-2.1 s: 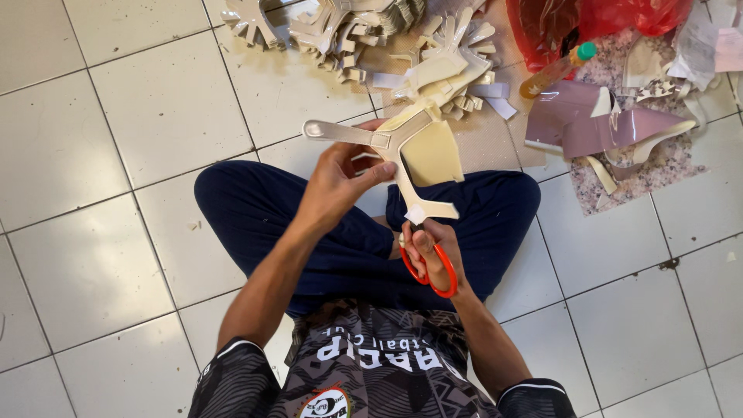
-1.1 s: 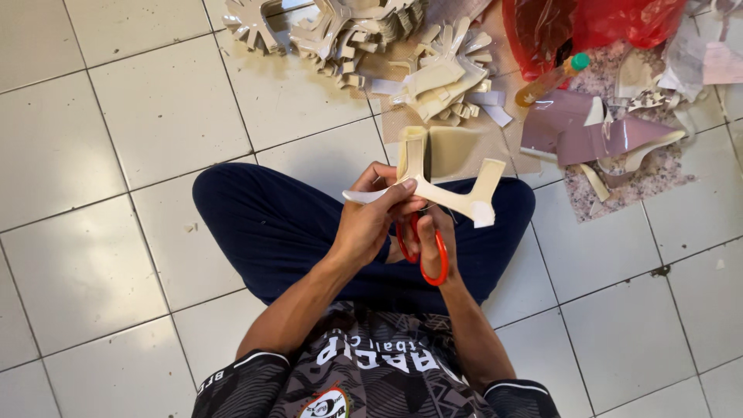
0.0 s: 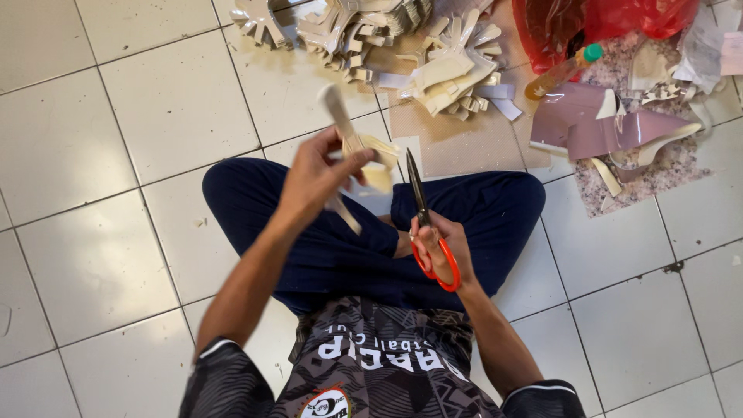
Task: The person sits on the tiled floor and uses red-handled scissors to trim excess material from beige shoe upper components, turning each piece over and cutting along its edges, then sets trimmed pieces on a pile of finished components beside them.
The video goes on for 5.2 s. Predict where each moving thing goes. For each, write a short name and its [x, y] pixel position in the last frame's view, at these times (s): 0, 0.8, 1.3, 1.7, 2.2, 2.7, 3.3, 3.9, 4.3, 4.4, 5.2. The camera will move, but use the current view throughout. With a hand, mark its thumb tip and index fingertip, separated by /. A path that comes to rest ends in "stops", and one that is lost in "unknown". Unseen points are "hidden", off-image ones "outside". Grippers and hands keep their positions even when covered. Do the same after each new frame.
red-handled scissors: [426, 223] [422, 236] [420, 241] [421, 238] [424, 212] [426, 197] [473, 194] [470, 193] [445, 204] [442, 206] [471, 207]
beige Y-shaped shoe upper piece: [354, 153] [372, 162] [372, 171] [377, 185] [266, 97] [265, 93] [268, 99] stops
beige Y-shaped shoe upper piece: [443, 70] [443, 70] [443, 70] [443, 70] [443, 70] [443, 70] [443, 70] [463, 102] [432, 141] [426, 144] [427, 175]
left hand: [369, 154]/[364, 150] [379, 180]/[372, 156] [372, 167]/[372, 154] [384, 182]/[379, 169] [263, 89]/[245, 76] [286, 112]/[276, 89] [434, 65]/[435, 48] [466, 82]/[463, 72] [424, 132]/[418, 126] [418, 138]/[413, 131] [416, 160]/[412, 155]
right hand: [421, 228]/[411, 236] [415, 248]/[413, 250] [419, 251]/[409, 253] [418, 243]/[409, 252] [427, 212]/[412, 225] [427, 192]/[415, 209] [471, 189]/[460, 199] [468, 189]/[454, 197] [459, 205]/[428, 213] [459, 209]/[425, 218] [458, 212]/[449, 206]

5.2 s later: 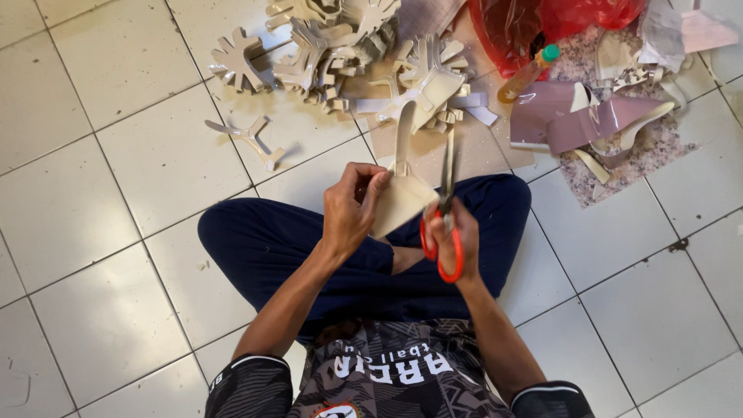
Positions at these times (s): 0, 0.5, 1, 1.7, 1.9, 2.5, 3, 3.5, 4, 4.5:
red-handled scissors: [446, 212] [476, 180] [433, 224] [456, 202] [454, 193] [501, 241] [484, 323] [507, 299] [496, 284] [487, 290]
beige Y-shaped shoe upper piece: [401, 188] [418, 170] [388, 175] [379, 150] [384, 152] [452, 189] [494, 227] [483, 220] [479, 230] [445, 186]
left hand: [386, 176]/[383, 171] [386, 193]/[381, 171] [374, 185]/[371, 173] [396, 204]/[391, 196] [405, 204]/[400, 191] [465, 218]/[462, 217] [488, 243]/[481, 242] [507, 219]/[504, 215] [489, 199]/[484, 201] [455, 212]/[449, 204]
right hand: [432, 219]/[426, 214] [449, 183]/[460, 169] [409, 241]/[433, 212] [427, 221]/[436, 199] [420, 198]/[435, 186] [475, 236]/[485, 234] [503, 317]/[469, 331] [527, 297]/[486, 302] [519, 279]/[479, 289] [489, 291]/[467, 290]

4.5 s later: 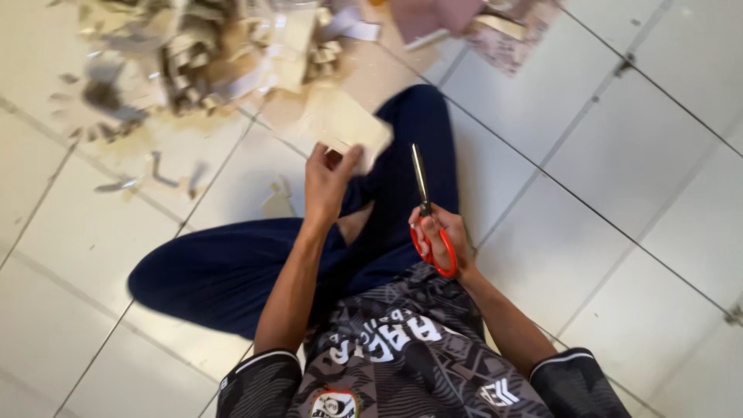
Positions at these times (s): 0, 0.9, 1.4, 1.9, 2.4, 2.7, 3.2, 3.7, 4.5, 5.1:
red-handled scissors: [427, 215] [359, 213] [371, 191] [368, 202] [358, 211] [354, 208] [347, 189] [332, 199] [335, 210] [325, 204]
beige Y-shaped shoe upper piece: [346, 130] [253, 152] [279, 150] [269, 127] [266, 115] [276, 107] [252, 88] [262, 110] [258, 107] [273, 114]
left hand: [362, 154]/[356, 148] [291, 159]/[289, 148] [307, 162]/[314, 156] [305, 167]/[306, 155] [260, 146]/[244, 119] [261, 142]/[243, 107] [236, 130]/[212, 89] [252, 150]/[234, 111] [241, 161]/[243, 141] [276, 174]/[270, 156]
right hand: [426, 218]/[412, 224] [360, 225]/[351, 226] [371, 193]/[362, 207] [372, 208]/[364, 217] [359, 222]/[354, 225] [366, 206]/[341, 220] [369, 174]/[329, 209] [327, 209]/[324, 212] [328, 224]/[334, 224] [321, 217]/[318, 215]

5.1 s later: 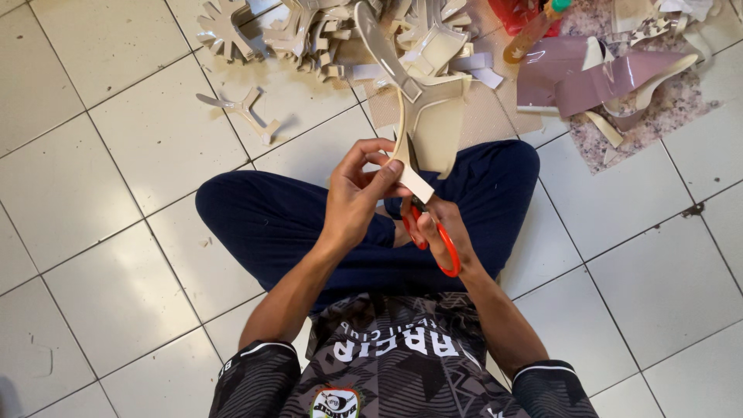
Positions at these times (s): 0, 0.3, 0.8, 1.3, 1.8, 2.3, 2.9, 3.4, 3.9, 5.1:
red-handled scissors: [423, 209] [424, 208] [422, 211] [423, 216] [427, 194] [426, 197] [428, 208] [419, 218] [421, 220] [412, 187]
beige Y-shaped shoe upper piece: [420, 116] [415, 116] [407, 124] [396, 134] [419, 163] [371, 141] [359, 153] [363, 155] [369, 158] [236, 109]
left hand: [394, 165]/[395, 147] [408, 172]/[401, 149] [393, 141]/[389, 134] [376, 130]/[372, 115] [402, 162]/[399, 156] [368, 130]/[368, 127] [372, 147]/[366, 143] [369, 172]/[356, 139] [367, 163]/[360, 155] [252, 111]/[222, 119]
right hand: [424, 218]/[402, 216] [428, 211]/[411, 221] [427, 217]/[409, 225] [423, 224]/[408, 230] [436, 203]/[410, 202] [424, 209]/[410, 207] [430, 212]/[419, 225] [416, 233]/[410, 230] [418, 232]/[415, 236] [409, 181]/[405, 202]

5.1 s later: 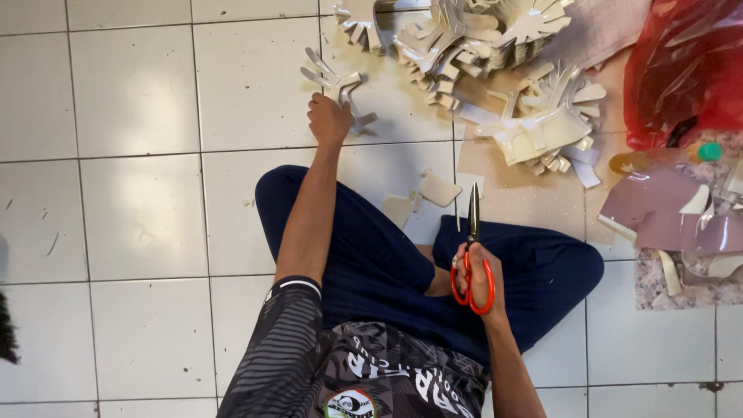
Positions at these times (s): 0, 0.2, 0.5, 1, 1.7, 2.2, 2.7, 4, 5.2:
red-handled scissors: [474, 250] [468, 236] [493, 231] [546, 227] [553, 223] [510, 251] [521, 260] [473, 285] [491, 273]
beige Y-shaped shoe upper piece: [541, 135] [541, 135] [541, 135] [568, 125] [592, 132] [492, 183] [474, 220] [467, 227] [481, 205]
left hand: [351, 98]/[320, 93] [342, 100]/[323, 92] [385, 95]/[375, 66] [571, 119]/[569, 101] [610, 116]/[627, 93] [491, 174]/[482, 168] [469, 217]/[462, 208] [463, 216]/[459, 207] [456, 220]/[456, 193]
right hand: [475, 244]/[458, 258] [469, 231]/[455, 246] [491, 226]/[477, 239] [572, 215]/[531, 215] [578, 207]/[534, 210] [521, 259]/[487, 249] [493, 242]/[514, 242] [493, 295]/[452, 289] [461, 278]/[497, 262]

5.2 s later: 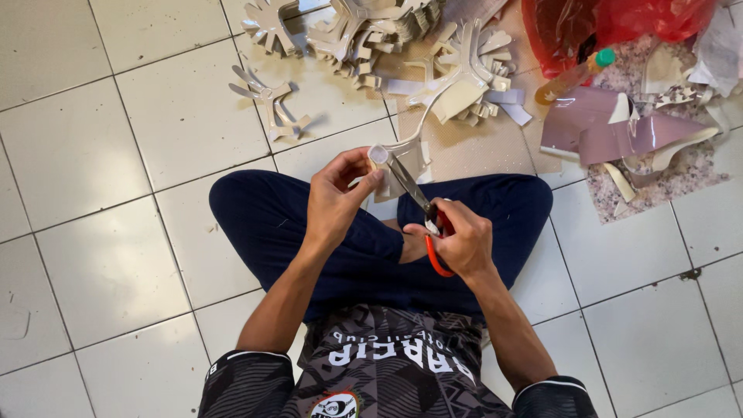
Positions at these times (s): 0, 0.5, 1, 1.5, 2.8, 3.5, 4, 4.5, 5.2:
red-handled scissors: [431, 217] [448, 204] [454, 194] [420, 236] [461, 176] [450, 228] [436, 206] [420, 215] [417, 219]
beige Y-shaped shoe upper piece: [402, 157] [407, 142] [404, 143] [382, 122] [416, 214] [404, 199] [394, 159] [341, 127] [349, 147]
left hand: [379, 174]/[375, 151] [397, 189]/[396, 172] [411, 162]/[413, 167] [389, 151]/[385, 153] [428, 177]/[429, 175] [407, 163]/[407, 163] [407, 175]/[412, 177] [367, 149]/[364, 140] [379, 161]/[382, 155]
right hand: [405, 229]/[434, 205] [421, 213]/[436, 191] [426, 189]/[442, 183] [436, 230]/[405, 244] [426, 188]/[447, 173] [456, 223]/[432, 236] [417, 199]/[441, 176] [421, 225]/[405, 221] [422, 228]/[402, 226]

